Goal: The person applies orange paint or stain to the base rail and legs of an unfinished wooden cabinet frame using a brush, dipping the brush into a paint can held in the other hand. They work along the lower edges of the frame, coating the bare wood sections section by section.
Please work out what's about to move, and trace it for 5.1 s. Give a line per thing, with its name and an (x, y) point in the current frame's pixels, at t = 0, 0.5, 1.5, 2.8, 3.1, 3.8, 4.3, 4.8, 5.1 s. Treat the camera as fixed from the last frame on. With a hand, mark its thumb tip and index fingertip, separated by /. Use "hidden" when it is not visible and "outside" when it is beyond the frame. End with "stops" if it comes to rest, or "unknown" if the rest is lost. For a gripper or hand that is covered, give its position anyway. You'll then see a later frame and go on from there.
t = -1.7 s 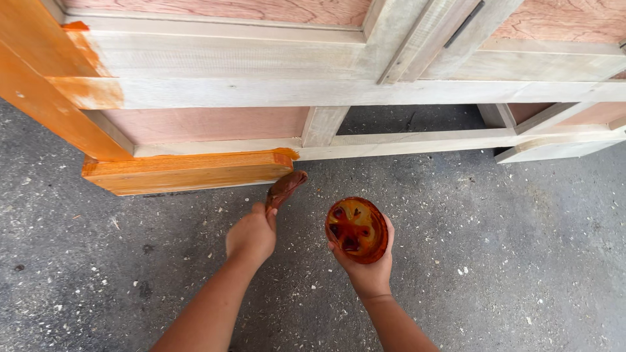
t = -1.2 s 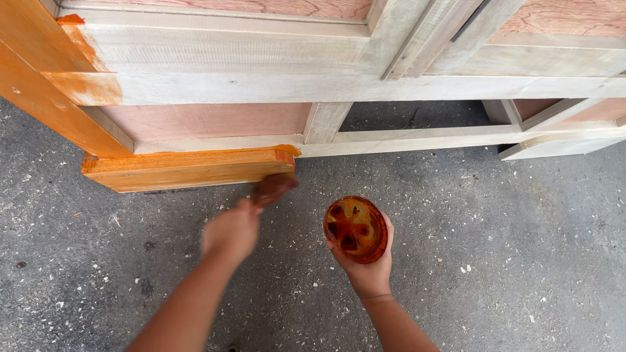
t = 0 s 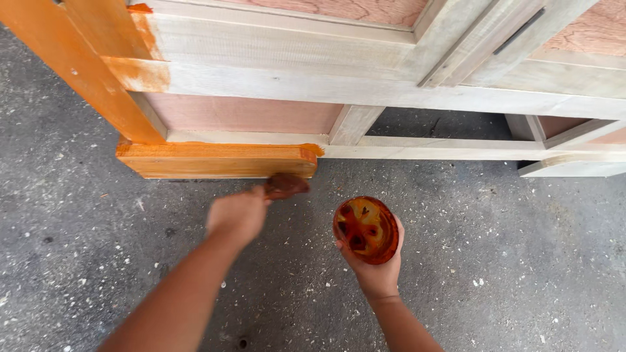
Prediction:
cloth-wrapped paintbrush with orange and black handle: (276, 189) (218, 204) (115, 202) (287, 196) (303, 189) (116, 193) (288, 182) (272, 198) (265, 193)
plastic cup of orange stain: (366, 230) (359, 229) (345, 227) (358, 229) (363, 227) (354, 229) (375, 234) (378, 236) (376, 240)
left hand: (267, 199)/(255, 202) (203, 221)/(192, 227) (121, 203)/(129, 225) (294, 208)/(297, 214) (296, 198)/(293, 209) (121, 204)/(128, 219) (298, 204)/(296, 211) (262, 216)/(254, 229) (252, 205)/(239, 216)
right hand: (339, 244)/(385, 213) (332, 244)/(374, 211) (319, 243)/(361, 209) (332, 243)/(376, 211) (336, 241)/(380, 211) (329, 244)/(373, 211) (349, 247)/(395, 220) (353, 246)/(399, 222) (352, 251)/(397, 227)

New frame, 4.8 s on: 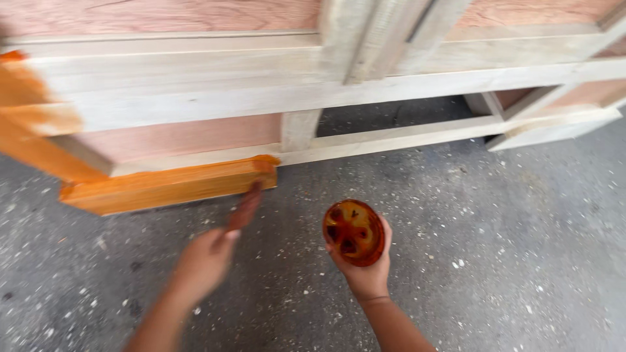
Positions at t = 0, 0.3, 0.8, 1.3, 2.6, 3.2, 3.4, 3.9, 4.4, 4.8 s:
cloth-wrapped paintbrush with orange and black handle: (244, 212) (237, 207) (237, 203) (252, 201) (228, 200) (272, 200) (283, 229) (284, 241) (244, 252) (218, 239)
plastic cup of orange stain: (353, 233) (352, 237) (343, 234) (342, 232) (322, 232) (317, 235) (305, 238) (290, 237) (304, 225) (321, 225)
left hand: (234, 232)/(230, 245) (225, 222)/(215, 235) (227, 215)/(215, 222) (244, 213)/(231, 220) (218, 214)/(206, 227) (252, 217)/(240, 232) (260, 240)/(234, 255) (262, 249)/(257, 254) (223, 281)/(213, 261) (196, 261)/(211, 269)
right hand: (329, 247)/(372, 215) (329, 252)/(371, 220) (318, 249)/(361, 216) (318, 248)/(360, 215) (300, 251)/(342, 213) (296, 258)/(342, 218) (283, 258)/(327, 212) (269, 264)/(308, 213) (277, 252)/(320, 209) (298, 242)/(348, 212)

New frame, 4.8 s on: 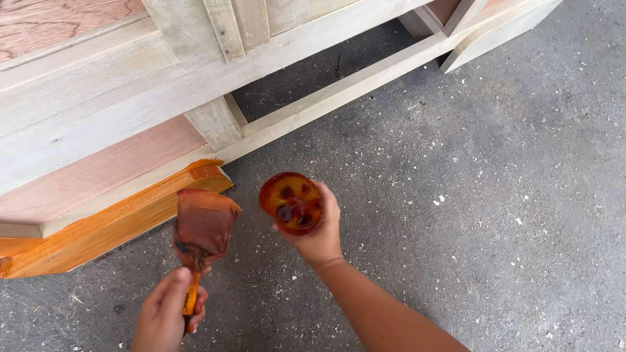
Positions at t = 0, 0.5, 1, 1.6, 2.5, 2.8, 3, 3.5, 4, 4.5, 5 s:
cloth-wrapped paintbrush with orange and black handle: (200, 249) (251, 219) (250, 195) (244, 199) (181, 219) (201, 185) (218, 174) (219, 178) (209, 172) (166, 218) (210, 213)
plastic cup of orange stain: (291, 203) (322, 186) (326, 186) (325, 186) (320, 187) (328, 188) (330, 189) (327, 186) (328, 181) (311, 180) (308, 171)
left hand: (182, 277)/(202, 278) (243, 231)/(263, 234) (246, 203)/(262, 208) (240, 213)/(254, 219) (183, 247)/(180, 216) (211, 203)/(193, 192) (239, 205)/(232, 194) (246, 198)/(241, 191) (249, 204)/(241, 192) (168, 226)/(165, 210) (204, 252)/(214, 231)
right hand: (274, 227)/(313, 183) (299, 210)/(346, 174) (303, 211)/(350, 174) (303, 212)/(350, 175) (292, 209)/(341, 172) (290, 210)/(338, 174) (292, 213)/(338, 175) (296, 214)/(344, 177) (298, 210)/(345, 174) (283, 213)/(328, 178) (283, 211)/(325, 176)

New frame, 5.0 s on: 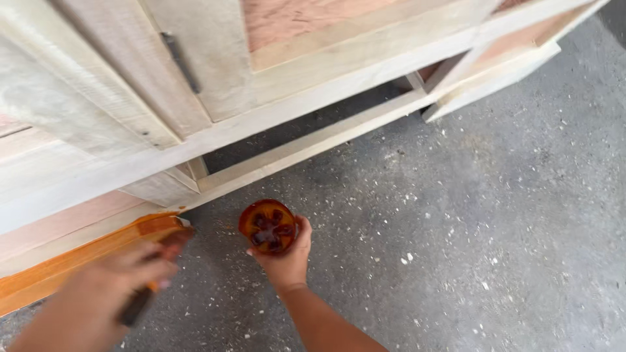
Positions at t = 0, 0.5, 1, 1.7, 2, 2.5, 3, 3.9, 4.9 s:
cloth-wrapped paintbrush with orange and black handle: (166, 252) (213, 246) (220, 230) (218, 215) (159, 226) (200, 211) (209, 203) (189, 208) (198, 212)
left hand: (154, 297)/(169, 272) (210, 286)/(220, 273) (240, 252)/(241, 252) (236, 257)/(242, 230) (159, 231)/(164, 221) (200, 221)/(201, 211) (210, 212)/(211, 203) (189, 214)/(187, 209) (202, 220)/(203, 213)
right hand: (248, 250)/(297, 213) (260, 244)/(307, 215) (278, 243)/(322, 225) (270, 243)/(323, 224) (264, 259)/(295, 254) (226, 270)/(245, 260) (220, 268)/(242, 258) stops

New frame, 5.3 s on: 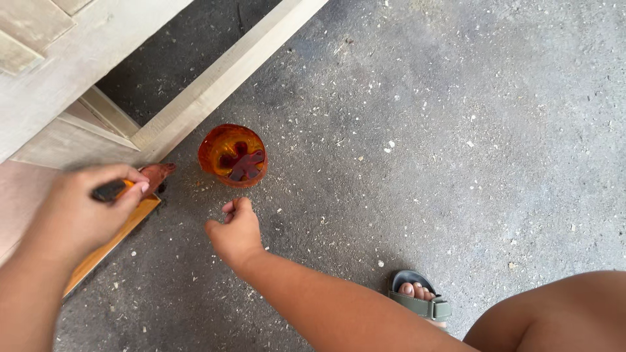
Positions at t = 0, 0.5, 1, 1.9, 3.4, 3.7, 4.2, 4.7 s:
cloth-wrapped paintbrush with orange and black handle: (143, 182) (142, 184) (136, 228) (82, 230) (195, 233) (139, 235) (151, 236) (96, 193)
plastic cup of orange stain: (233, 155) (233, 155) (233, 155) (234, 150) (170, 227) (188, 212) (188, 212) (205, 186)
left hand: (141, 191)/(141, 182) (141, 194)/(142, 184) (136, 281)/(149, 247) (100, 248)/(99, 229) (204, 234)/(192, 236) (117, 245)/(124, 236) (131, 265)/(147, 245) (101, 203)/(88, 192)
right hand: (208, 225)/(225, 209) (208, 226)/(224, 210) (213, 227)/(227, 212) (237, 181)/(289, 136) (195, 242)/(202, 189) (198, 229)/(215, 173) (211, 227)/(224, 170) (229, 197)/(248, 146)

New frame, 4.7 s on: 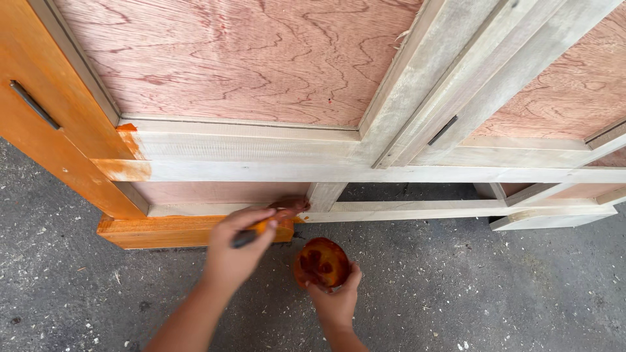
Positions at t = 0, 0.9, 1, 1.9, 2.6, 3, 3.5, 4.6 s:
cloth-wrapped paintbrush with orange and black handle: (274, 217) (168, 210) (199, 215) (282, 220) (174, 235) (174, 234) (172, 225) (151, 213)
left hand: (272, 225)/(270, 213) (172, 211)/(162, 210) (207, 210)/(197, 211) (292, 227)/(284, 226) (185, 244)/(177, 224) (170, 279)/(194, 241) (171, 256)/(187, 228) (169, 253)/(167, 220)
right hand: (310, 281)/(351, 260) (291, 287)/(303, 290) (289, 291)/(296, 295) (286, 291)/(288, 301) (281, 283)/(285, 290) (272, 285)/(272, 288) (275, 286)/(276, 291) (270, 286)/(271, 291)

